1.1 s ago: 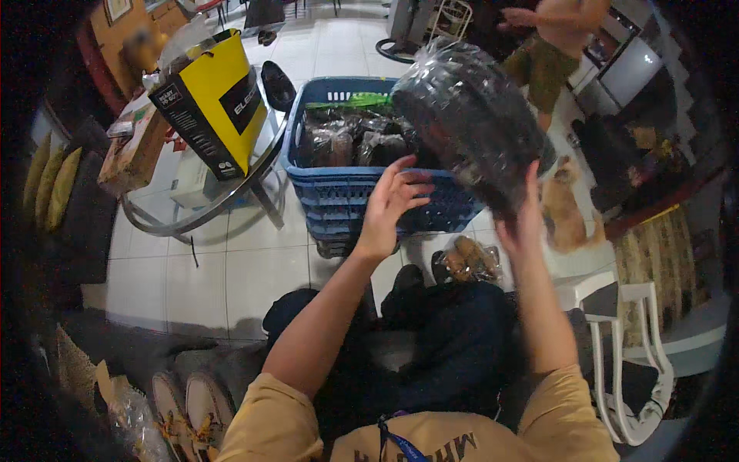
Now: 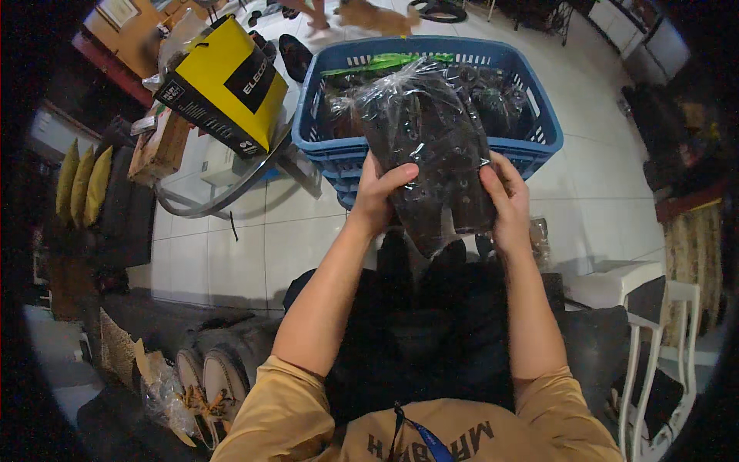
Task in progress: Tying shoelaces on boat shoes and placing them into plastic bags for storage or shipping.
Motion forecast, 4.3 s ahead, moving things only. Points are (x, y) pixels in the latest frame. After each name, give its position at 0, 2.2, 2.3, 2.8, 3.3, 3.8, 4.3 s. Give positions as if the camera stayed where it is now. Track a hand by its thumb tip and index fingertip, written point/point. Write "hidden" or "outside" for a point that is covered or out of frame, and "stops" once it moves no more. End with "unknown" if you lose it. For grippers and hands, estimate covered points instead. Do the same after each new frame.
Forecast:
black shoes in clear plastic bag: (430, 156) (428, 144) (434, 149) (437, 171) (512, 326) (538, 365) (515, 381)
left hand: (413, 167)/(408, 136) (389, 171)/(395, 138) (372, 164)/(402, 140) (411, 169)/(425, 144) (500, 317)/(520, 237) (523, 350)/(535, 323) (510, 332)/(509, 327)
right hand: (481, 168)/(474, 153) (490, 173)/(503, 150) (496, 169)/(500, 147) (431, 225)/(475, 143) (537, 347)/(506, 301) (529, 380)/(575, 312) (525, 368)/(547, 318)

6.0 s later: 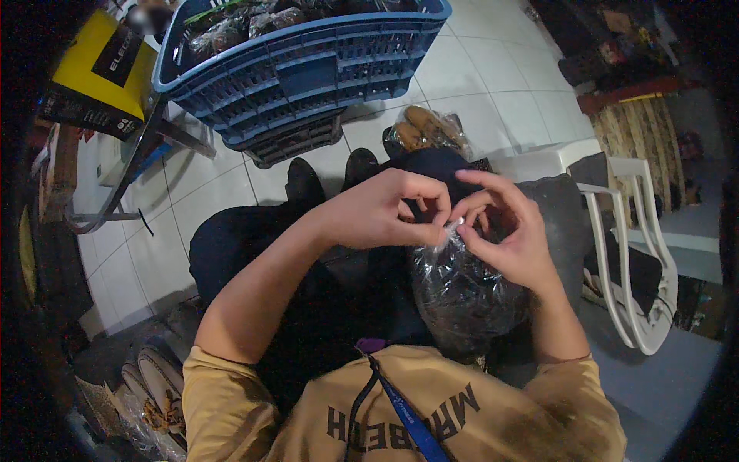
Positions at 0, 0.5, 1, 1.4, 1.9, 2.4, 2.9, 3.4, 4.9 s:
black shoes in clear plastic bag: (465, 289) (459, 288) (458, 289) (458, 289) (462, 287) (463, 290) (466, 283) (468, 297) (426, 143)
left hand: (442, 237)/(439, 227) (430, 249)/(433, 232) (425, 228)/(433, 217) (440, 231)/(445, 222) (444, 223)/(444, 215) (441, 235)/(448, 222) (445, 231)/(445, 216) (435, 237)/(437, 234) (412, 143)/(406, 119)
right hand: (464, 225)/(462, 175) (471, 218)/(467, 191) (468, 231)/(456, 194) (470, 218)/(478, 193) (459, 221)/(471, 193) (467, 213)/(488, 202) (463, 237)/(470, 193) (458, 237)/(464, 183) (481, 143)/(456, 123)

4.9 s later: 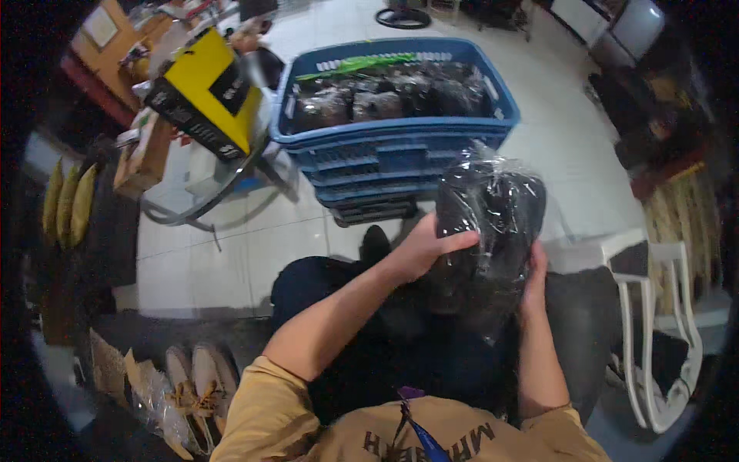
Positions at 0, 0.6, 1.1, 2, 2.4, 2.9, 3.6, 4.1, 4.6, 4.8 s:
black shoes in clear plastic bag: (487, 237) (471, 197) (457, 197) (449, 68) (456, 96) (455, 86) stops
brown shoes in clear plastic bag: (323, 109) (323, 109) (323, 109) (323, 109) (323, 109) (323, 109) (323, 93) (462, 124) (482, 344) (465, 349)
left hand: (477, 235)/(474, 213) (458, 211)/(434, 154) (431, 177)/(433, 163) (466, 227)/(460, 181) (468, 241)/(468, 198) (465, 257)/(470, 221) (454, 244)/(454, 217) (442, 243)/(447, 216) (483, 282)/(485, 253) (481, 313)/(493, 270)
right hand: (531, 238)/(514, 218) (469, 225)/(477, 199) (485, 233)/(478, 197) (445, 62)/(462, 17) (454, 102)/(459, 99) (383, 106)/(388, 97) (344, 82)/(350, 55) (558, 137)/(561, 104) (517, 327)/(525, 289) (484, 337)/(489, 297)

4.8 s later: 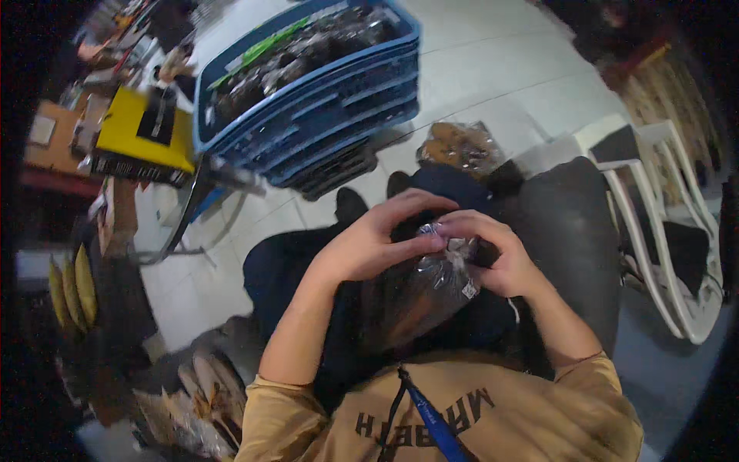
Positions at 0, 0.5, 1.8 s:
brown shoes in clear plastic bag: (425, 289) (343, 288) (348, 319)
left hand: (437, 244)/(441, 193) (315, 252)/(324, 219) (344, 313)/(329, 295)
right hand: (457, 269)/(442, 224) (382, 275)/(372, 235) (377, 313)/(367, 303)

